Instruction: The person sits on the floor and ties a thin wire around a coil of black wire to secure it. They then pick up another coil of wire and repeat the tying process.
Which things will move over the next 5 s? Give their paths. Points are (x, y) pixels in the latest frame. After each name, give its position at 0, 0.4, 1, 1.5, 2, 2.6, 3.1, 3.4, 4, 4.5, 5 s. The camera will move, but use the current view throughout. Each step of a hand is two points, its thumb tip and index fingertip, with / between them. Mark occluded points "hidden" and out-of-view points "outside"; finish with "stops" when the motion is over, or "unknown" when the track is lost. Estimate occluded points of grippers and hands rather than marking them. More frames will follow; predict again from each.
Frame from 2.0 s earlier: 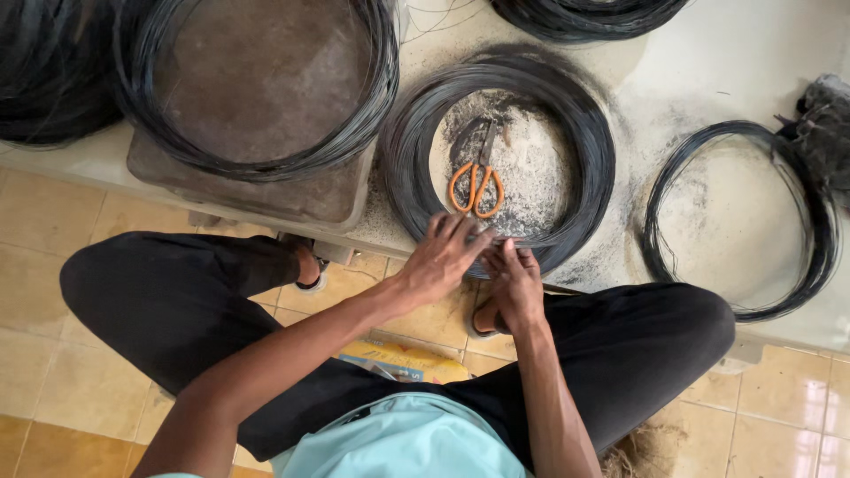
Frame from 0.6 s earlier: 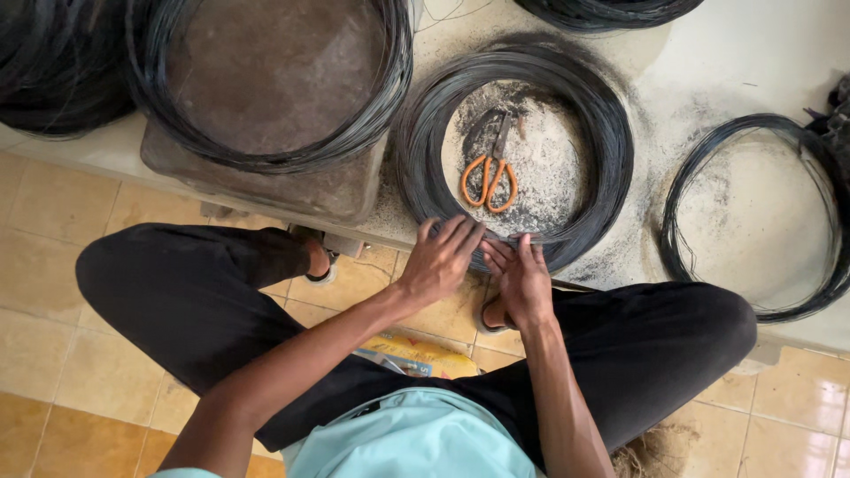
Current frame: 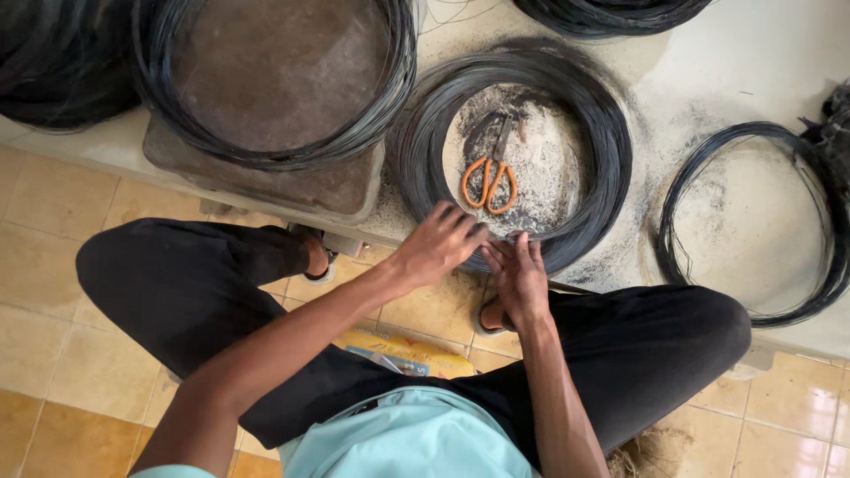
left hand: (465, 242)/(482, 235) (468, 235)/(474, 230) (471, 231)/(470, 222) (476, 248)/(485, 224) (502, 266)/(511, 262) (488, 269)/(497, 263) (520, 260)/(524, 255) (515, 255)/(524, 253) (498, 274)/(507, 266) (500, 274)/(503, 267) (507, 265)/(513, 255)
right hand: (526, 234)/(517, 236) (519, 237)/(513, 239) (521, 240)/(513, 243) (549, 232)/(550, 228) (594, 231)/(641, 219) (560, 245)/(553, 234) (589, 283)/(590, 275) (562, 284)/(562, 280) (568, 261)/(559, 240) (546, 253)/(553, 250) (559, 259)/(551, 262)

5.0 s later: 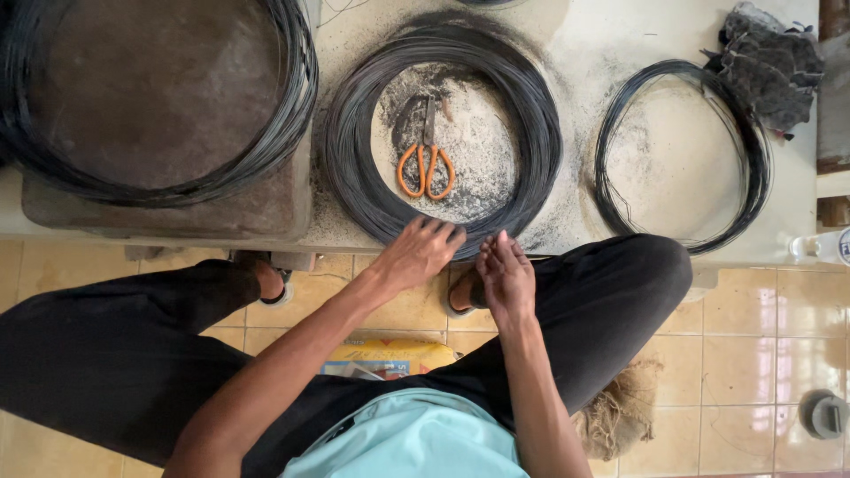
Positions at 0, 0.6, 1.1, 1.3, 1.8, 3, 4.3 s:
left hand: (453, 252)/(458, 240) (449, 254)/(457, 246) (447, 257)/(457, 250) (444, 253)/(454, 245) (444, 243)/(446, 238) (474, 245)/(479, 238) (478, 234)/(473, 237)
right hand: (503, 235)/(496, 239) (491, 230)/(491, 234) (501, 228)/(492, 218) (515, 220)/(493, 223) (497, 237)/(485, 231) stops

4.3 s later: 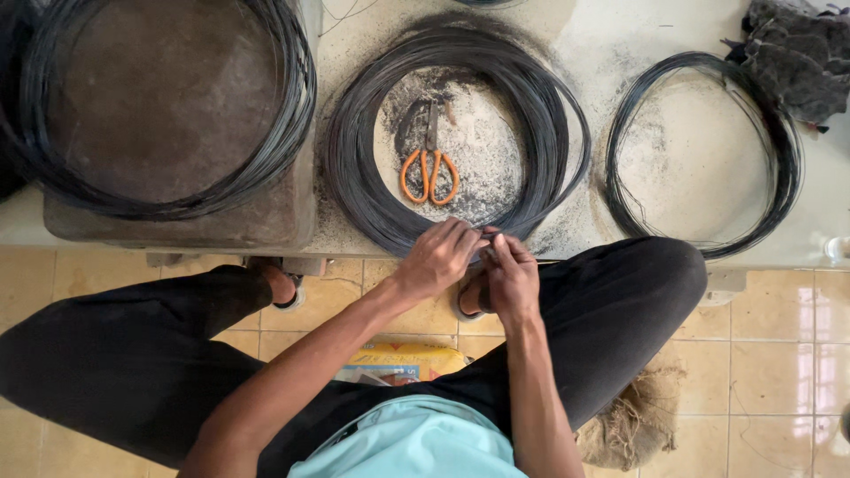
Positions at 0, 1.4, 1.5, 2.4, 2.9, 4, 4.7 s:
thick dark gray wire coil: (446, 145) (448, 149) (448, 149) (444, 156) stops
thin black wire coil: (475, 146) (526, 88) (524, 87) (489, 141) (391, 47) hidden hidden
left hand: (479, 241)/(473, 245) (426, 212)/(432, 203) (415, 208)/(420, 196) (469, 257)/(475, 255) (363, 271)/(370, 258) (359, 300)/(367, 254) (399, 281)/(412, 251)
right hand: (497, 237)/(489, 234) (566, 231)/(565, 230) (547, 232)/(548, 231) (615, 149)/(599, 156) (544, 110)/(544, 103) (414, 213)/(416, 204) (486, 264)/(484, 245)

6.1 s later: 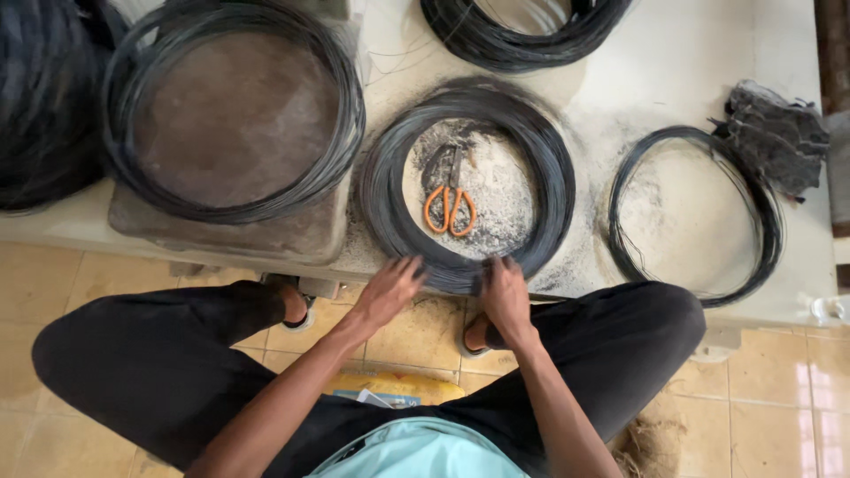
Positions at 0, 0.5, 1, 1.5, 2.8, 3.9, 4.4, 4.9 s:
left hand: (410, 288)/(420, 278) (376, 229)/(367, 231) (366, 228)/(368, 232) (371, 234)/(368, 235) (379, 239)/(381, 240) (386, 226)/(391, 219) (392, 210)/(397, 211) (391, 228)/(396, 230)
right hand: (483, 274)/(488, 262) (501, 275)/(508, 280) (511, 276)/(516, 281) (509, 272)/(518, 283) (365, 161)/(377, 163) (381, 114)/(398, 114) (445, 288)/(454, 262) (514, 265)/(505, 264)

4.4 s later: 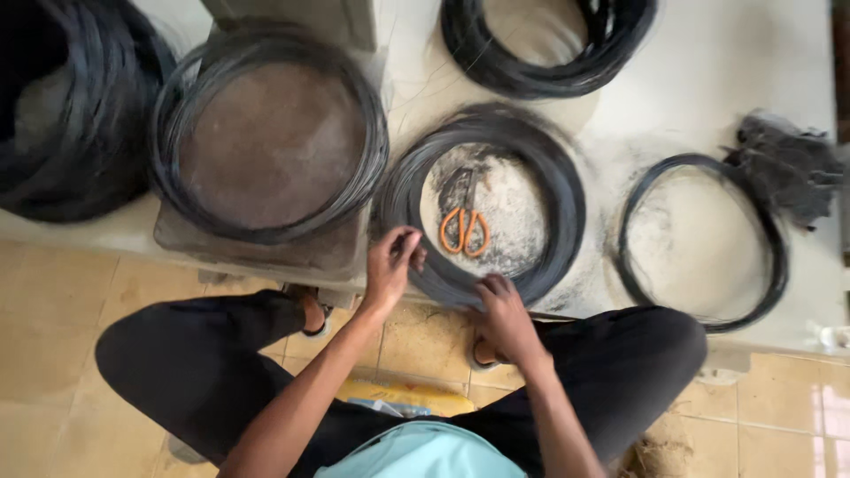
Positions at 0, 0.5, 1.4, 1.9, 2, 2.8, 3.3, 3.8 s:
orange-handled scissors: (466, 215) (466, 215) (466, 215) (466, 215) (466, 215) (465, 215) (496, 213) (594, 271)
left hand: (415, 238)/(419, 238) (412, 254)/(417, 255) (418, 242)/(419, 263) (499, 343)/(482, 340) (526, 334)/(528, 293) (501, 348)/(495, 336) (486, 327)/(494, 322) (486, 322)/(497, 316)
right hand: (462, 311)/(470, 286) (526, 287)/(518, 287) (546, 294)/(553, 283) (554, 300)/(561, 284) (560, 295)/(567, 279) (455, 227)/(477, 240) (501, 226)/(506, 231) (548, 279)/(564, 286)

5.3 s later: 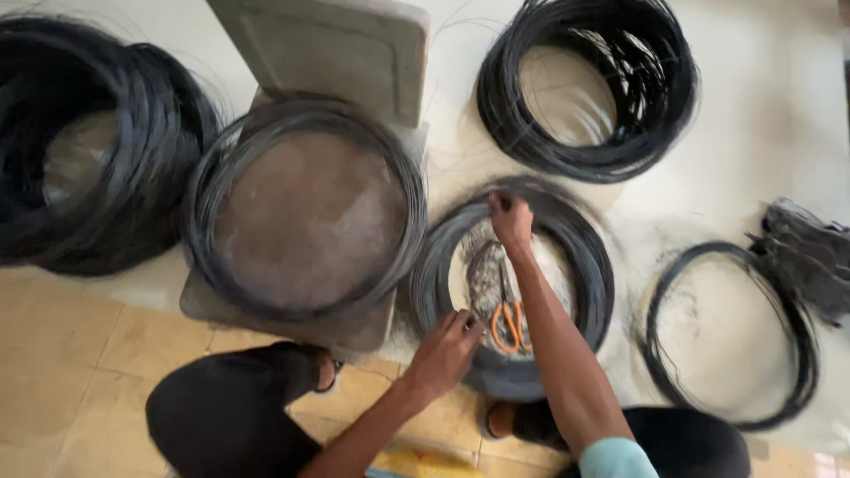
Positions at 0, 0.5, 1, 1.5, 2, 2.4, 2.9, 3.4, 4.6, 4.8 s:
single thin wire strand: (489, 113) (522, 80) (556, 80) (629, 66) (729, 101) (704, 161) (680, 203) (641, 249) (590, 279) (542, 234)
left hand: (464, 343)/(482, 326) (493, 194)/(491, 177) (462, 175)/(464, 171) (461, 160)/(463, 160) (453, 154)/(461, 146) (449, 155)/(465, 132) (578, 236)/(579, 261) (590, 393)/(565, 402) (425, 340)/(445, 350) (370, 302)/(383, 308)
right hand: (492, 195)/(495, 199) (516, 138)/(513, 145) (550, 163)/(543, 164) (651, 154)/(638, 148) (742, 191)/(728, 192) (750, 247)/(731, 253) (760, 295)/(732, 299) (727, 313)/(707, 312) outside/(825, 312) (795, 308)/(791, 310)

